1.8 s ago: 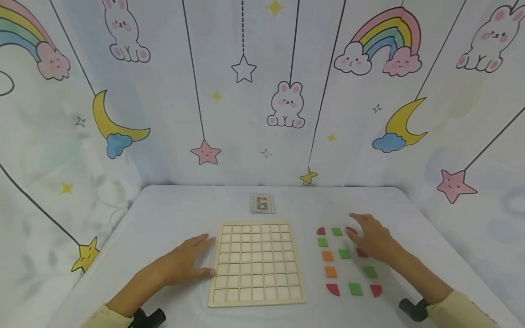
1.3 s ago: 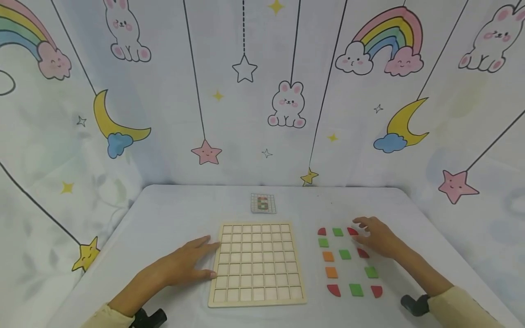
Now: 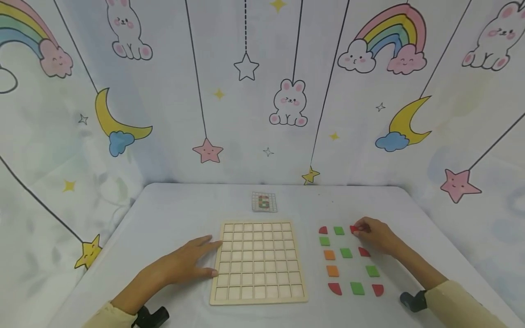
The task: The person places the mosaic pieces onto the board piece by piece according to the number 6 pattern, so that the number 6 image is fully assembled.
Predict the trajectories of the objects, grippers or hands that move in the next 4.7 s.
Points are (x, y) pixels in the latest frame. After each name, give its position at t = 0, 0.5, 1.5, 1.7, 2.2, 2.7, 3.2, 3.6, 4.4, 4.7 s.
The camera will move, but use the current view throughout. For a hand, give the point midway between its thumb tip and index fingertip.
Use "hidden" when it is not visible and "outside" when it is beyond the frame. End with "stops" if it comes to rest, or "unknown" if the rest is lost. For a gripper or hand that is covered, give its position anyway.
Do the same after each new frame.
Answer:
red quarter-circle tile: (355, 229) (347, 226) (296, 227) (287, 228) (271, 232) (268, 234) stops
right hand: (358, 233) (349, 231) (298, 230) (288, 231) (272, 235) (269, 239) (269, 238) (270, 238) (330, 219) (341, 226)

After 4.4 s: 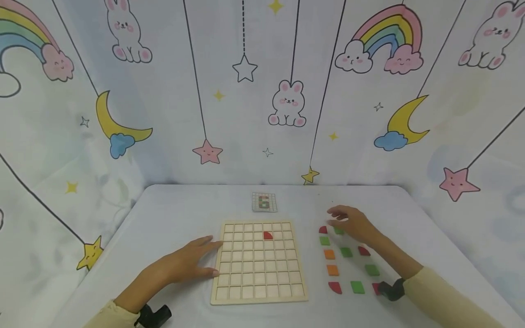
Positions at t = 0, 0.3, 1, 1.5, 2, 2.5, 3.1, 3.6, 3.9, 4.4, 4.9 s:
green square tile: (339, 231) (339, 231) (339, 230) (338, 228) (332, 225) (311, 221) (281, 224) (263, 229) (259, 233) stops
right hand: (330, 218) (341, 225) (342, 232) (341, 231) (334, 227) (314, 222) (282, 226) (263, 232) (260, 234) (260, 238) (267, 235)

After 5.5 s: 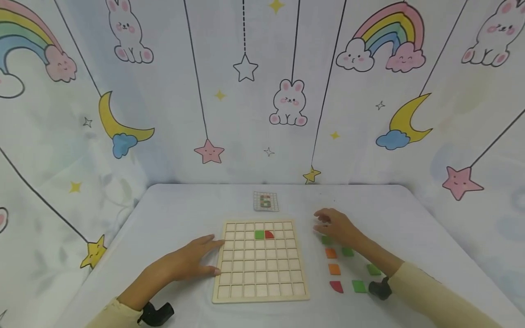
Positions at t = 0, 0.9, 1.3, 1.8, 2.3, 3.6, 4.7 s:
red quarter-circle tile: (325, 228) (325, 228) (325, 226) (321, 223) (296, 221) (251, 233) (249, 236)
right hand: (316, 222) (327, 231) (326, 230) (322, 226) (298, 223) (251, 234) (253, 237)

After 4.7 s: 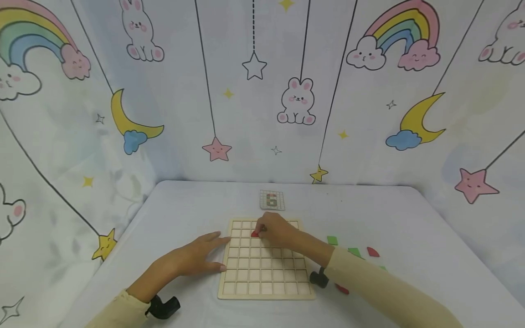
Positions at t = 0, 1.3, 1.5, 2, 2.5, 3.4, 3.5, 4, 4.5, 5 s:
green square tile: (333, 240) (333, 240) (333, 240) (332, 240) (332, 240) (323, 235) (318, 233) (285, 233) (262, 237) (256, 241)
right hand: (259, 235) (324, 225) (333, 231) (335, 241) (336, 243) (326, 237) (321, 235) (288, 233) (264, 238) (259, 243)

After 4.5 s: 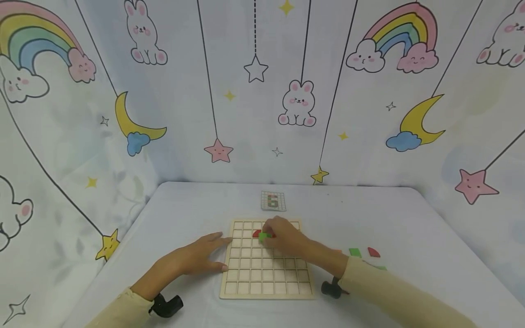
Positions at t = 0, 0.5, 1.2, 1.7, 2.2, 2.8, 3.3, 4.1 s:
right hand: (265, 239) (260, 243) (259, 246) (271, 246) (307, 239) (358, 236) (373, 251) (376, 256)

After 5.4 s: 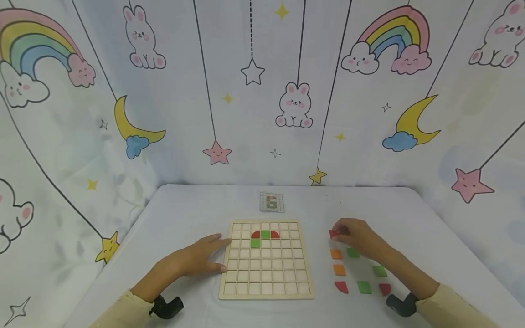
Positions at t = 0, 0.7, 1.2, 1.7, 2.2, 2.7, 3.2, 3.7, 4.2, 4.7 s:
red quarter-circle tile: (334, 233) (284, 246) (277, 249) (276, 251) stops
right hand: (335, 239) (284, 252) (278, 255) (277, 257) (287, 252) (316, 239) (346, 241) (356, 254) stops

